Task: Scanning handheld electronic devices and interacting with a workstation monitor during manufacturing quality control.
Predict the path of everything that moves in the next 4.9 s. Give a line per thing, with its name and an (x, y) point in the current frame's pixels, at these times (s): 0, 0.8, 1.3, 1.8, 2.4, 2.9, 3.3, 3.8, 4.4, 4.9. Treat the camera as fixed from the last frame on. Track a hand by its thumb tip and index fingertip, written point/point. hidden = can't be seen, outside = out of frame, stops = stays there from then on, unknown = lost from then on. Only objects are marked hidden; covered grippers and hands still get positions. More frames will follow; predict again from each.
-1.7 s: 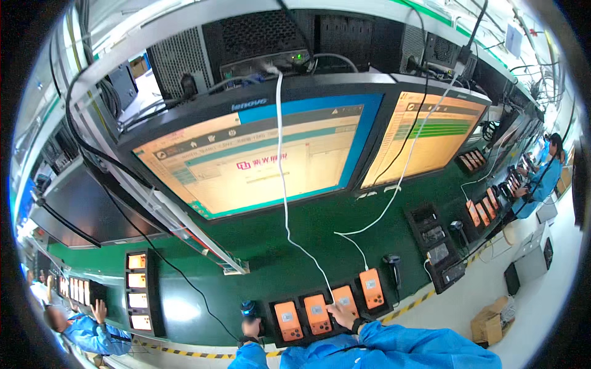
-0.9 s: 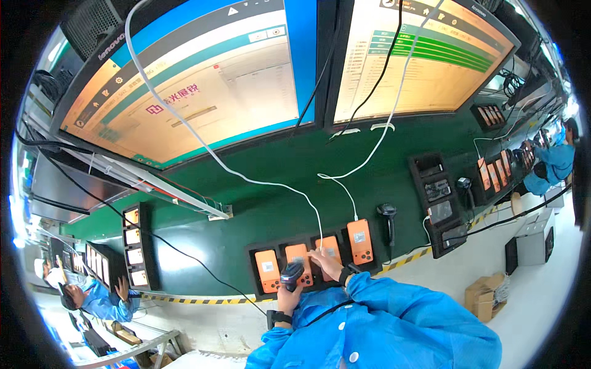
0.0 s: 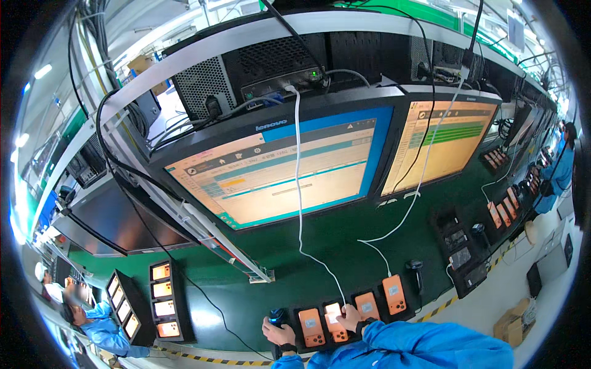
black barcode scanner: (416, 274) (416, 274) (416, 274) (416, 274) (416, 274) (416, 274) (415, 271) (407, 290) (389, 312) (416, 277)
white USB cable: (300, 211) (287, 222) (269, 233) (289, 214) stops
white USB cable: (418, 188) (418, 188) (418, 188) (418, 188) (412, 187) (405, 200) (425, 186) (442, 184) (439, 200) (435, 185)
orange smartphone: (336, 322) (340, 327) (342, 330) (336, 310) stops
left hand: (285, 327)/(272, 320) (338, 327)/(337, 322) (339, 330)/(337, 326) (330, 304)/(318, 296) (342, 324)/(339, 311) (344, 325)/(341, 309) (345, 326)/(341, 309) (345, 326)/(341, 310) (346, 326)/(345, 310) (358, 307)/(358, 298)
right hand: (334, 319)/(343, 313) (345, 314)/(341, 312) (344, 321)/(343, 320) (382, 308)/(380, 307) (380, 276)/(386, 275) (387, 274)/(390, 277) (412, 276)/(421, 273) (405, 300)/(408, 287) (392, 324)/(390, 310) (412, 286)/(420, 279)

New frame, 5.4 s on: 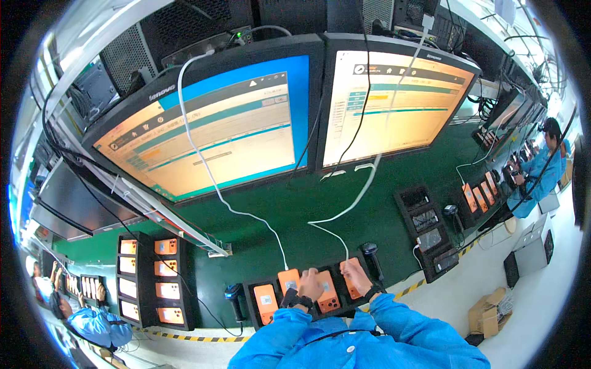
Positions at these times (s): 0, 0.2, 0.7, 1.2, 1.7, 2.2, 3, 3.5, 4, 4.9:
white USB cable: (377, 161) (354, 163) (364, 172) (346, 172) (361, 177) (361, 177) (361, 177) hidden hidden hidden
left hand: (317, 282)/(316, 271) (323, 293)/(324, 287) (328, 299)/(326, 293) (327, 300)/(326, 295) (312, 276)/(311, 275) (332, 306)/(331, 292) (347, 315)/(345, 301) (384, 331)/(382, 327) (420, 311)/(416, 308) (455, 263)/(452, 263)
right hand: (350, 263)/(343, 268) (331, 278)/(328, 277) (331, 292)/(329, 288) (332, 295)/(332, 293) (357, 294)/(358, 289) (385, 330)/(384, 332) (363, 339)/(362, 336) (393, 354)/(392, 352) (426, 354)/(424, 353) (477, 273)/(475, 275)

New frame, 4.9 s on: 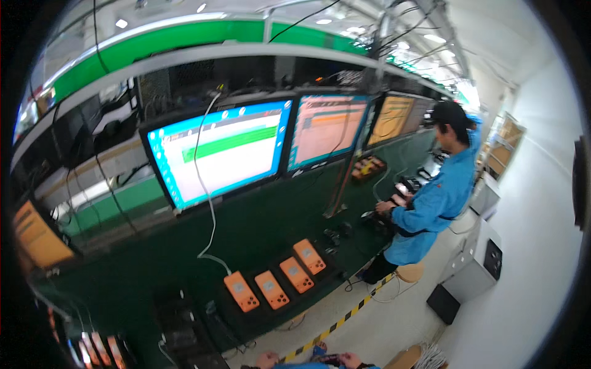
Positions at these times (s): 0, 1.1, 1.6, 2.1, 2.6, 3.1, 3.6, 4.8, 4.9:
white USB cable: (211, 203) (211, 203) (232, 195) (228, 205) (235, 197) (228, 201) (235, 200) (232, 202) (244, 194)
orange smartphone: (241, 292) (242, 285) (267, 283) (247, 296) stops
black barcode scanner: (218, 319) (218, 319) (218, 319) (218, 319) (226, 324) (232, 329) (233, 325) (222, 320) (232, 306)
left hand: (277, 357)/(277, 354) (245, 288)/(242, 287) (271, 303)/(267, 297) (245, 307)/(233, 300) (236, 326)/(229, 325) (243, 333)/(232, 333) (241, 330)/(236, 330) (237, 328)/(234, 329) (246, 319)/(246, 320)
right hand: (340, 357)/(340, 358) (265, 277)/(263, 273) (271, 265)/(270, 275) (280, 283)/(281, 290) (281, 284)/(283, 289) (282, 295)/(291, 294) (285, 296)/(286, 294) (286, 290)/(290, 294) (287, 282)/(288, 289)

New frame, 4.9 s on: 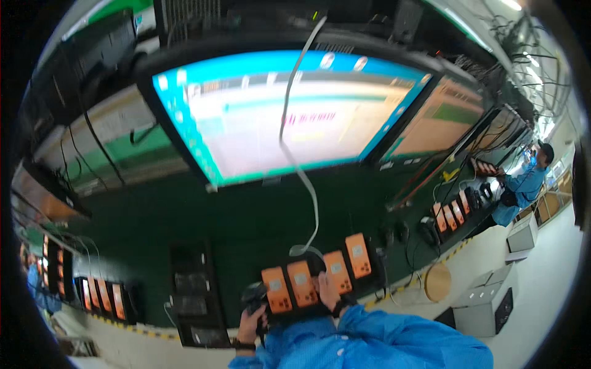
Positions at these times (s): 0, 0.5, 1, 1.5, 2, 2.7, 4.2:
white USB cable: (303, 175) (301, 182) (242, 177) (256, 183) (274, 182) (243, 186) (261, 157)
orange smartphone: (302, 283) (302, 283) (295, 283) (294, 282) (307, 293) (308, 296) (294, 280)
black barcode scanner: (254, 303) (290, 298) (241, 285) stops
left hand: (264, 309)/(264, 309) (301, 309)/(299, 312) (240, 295)/(233, 290) (290, 286)/(282, 278) (306, 294)/(305, 289) (305, 295)/(302, 292) (303, 305)/(299, 298)
right hand: (319, 277)/(317, 282) (323, 278)/(318, 281) (288, 282)/(300, 281) (302, 282)/(303, 281) (316, 280)/(312, 279) (316, 290)/(312, 283) (377, 262)/(380, 260)

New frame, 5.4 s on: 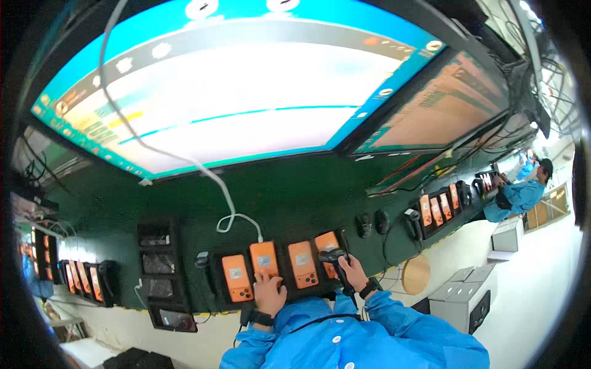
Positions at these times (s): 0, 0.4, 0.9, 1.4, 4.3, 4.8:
black barcode scanner: (337, 265) (355, 253) (358, 246) stops
left hand: (282, 288)/(279, 280) (301, 276)/(291, 261) (293, 259)/(288, 252) (300, 272)/(301, 263) (267, 333)/(262, 329) (243, 358)/(240, 355)
right hand: (340, 258)/(336, 259) (352, 249)/(352, 252) (342, 246)/(337, 251) (314, 258)/(311, 255) unknown

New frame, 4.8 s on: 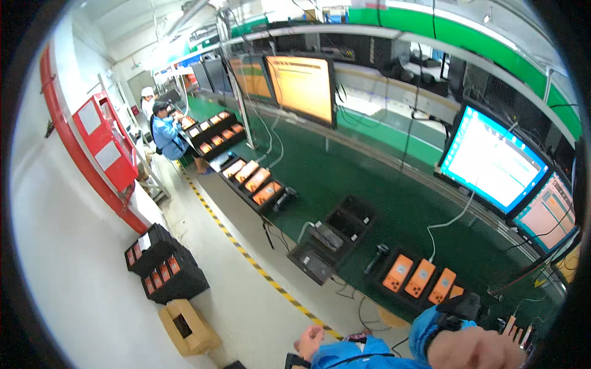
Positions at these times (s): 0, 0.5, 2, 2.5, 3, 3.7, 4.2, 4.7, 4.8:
white USB cable: hidden (270, 109) (270, 109) (270, 109) (270, 109) (294, 127) (294, 131) (298, 138) (296, 135)
orange smartphone: (247, 172) (247, 172) (247, 172) (247, 172) (247, 172) (244, 178) (245, 179) (246, 189) (246, 189)
left hand: (321, 332)/(321, 329) (258, 331)/(259, 328) (201, 220)/(202, 222) (220, 202)/(221, 202) (242, 181)/(243, 180) (246, 185)/(250, 184) (242, 184)/(246, 183) stops

